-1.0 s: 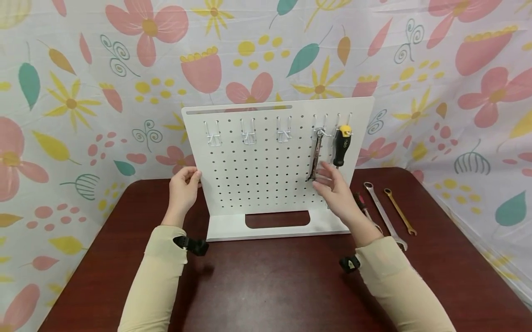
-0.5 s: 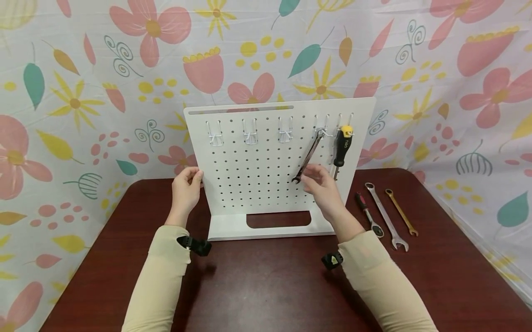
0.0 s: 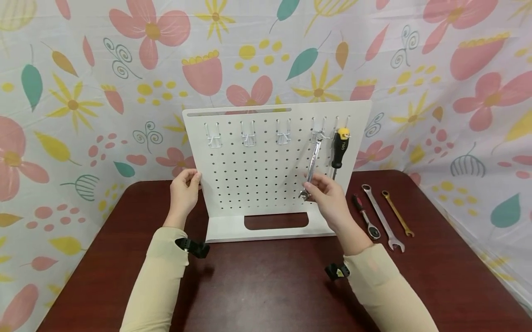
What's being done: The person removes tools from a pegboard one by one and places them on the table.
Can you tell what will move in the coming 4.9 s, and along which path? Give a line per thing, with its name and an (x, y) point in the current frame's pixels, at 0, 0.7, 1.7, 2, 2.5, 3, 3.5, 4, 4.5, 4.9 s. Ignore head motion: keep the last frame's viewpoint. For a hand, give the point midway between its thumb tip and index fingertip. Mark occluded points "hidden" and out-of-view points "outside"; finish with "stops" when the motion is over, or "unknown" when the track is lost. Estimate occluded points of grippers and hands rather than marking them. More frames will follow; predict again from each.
small silver combination wrench: (313, 165) (327, 169) (383, 177) (397, 182) (419, 193) (424, 201) (417, 211) (412, 212) stops
right hand: (313, 179) (329, 188) (380, 194) (393, 198) (417, 207) (432, 213) (431, 219) (433, 219) unknown

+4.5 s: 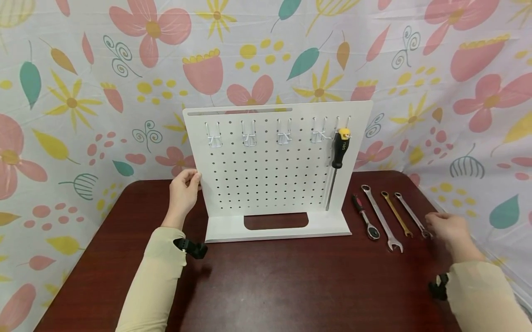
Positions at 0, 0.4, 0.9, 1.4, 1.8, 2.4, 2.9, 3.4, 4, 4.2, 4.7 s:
black and yellow screwdriver: (337, 166) (337, 166) (337, 166) (337, 166) (335, 166) (337, 170) (341, 172) (343, 178) (378, 183) (394, 187) hidden

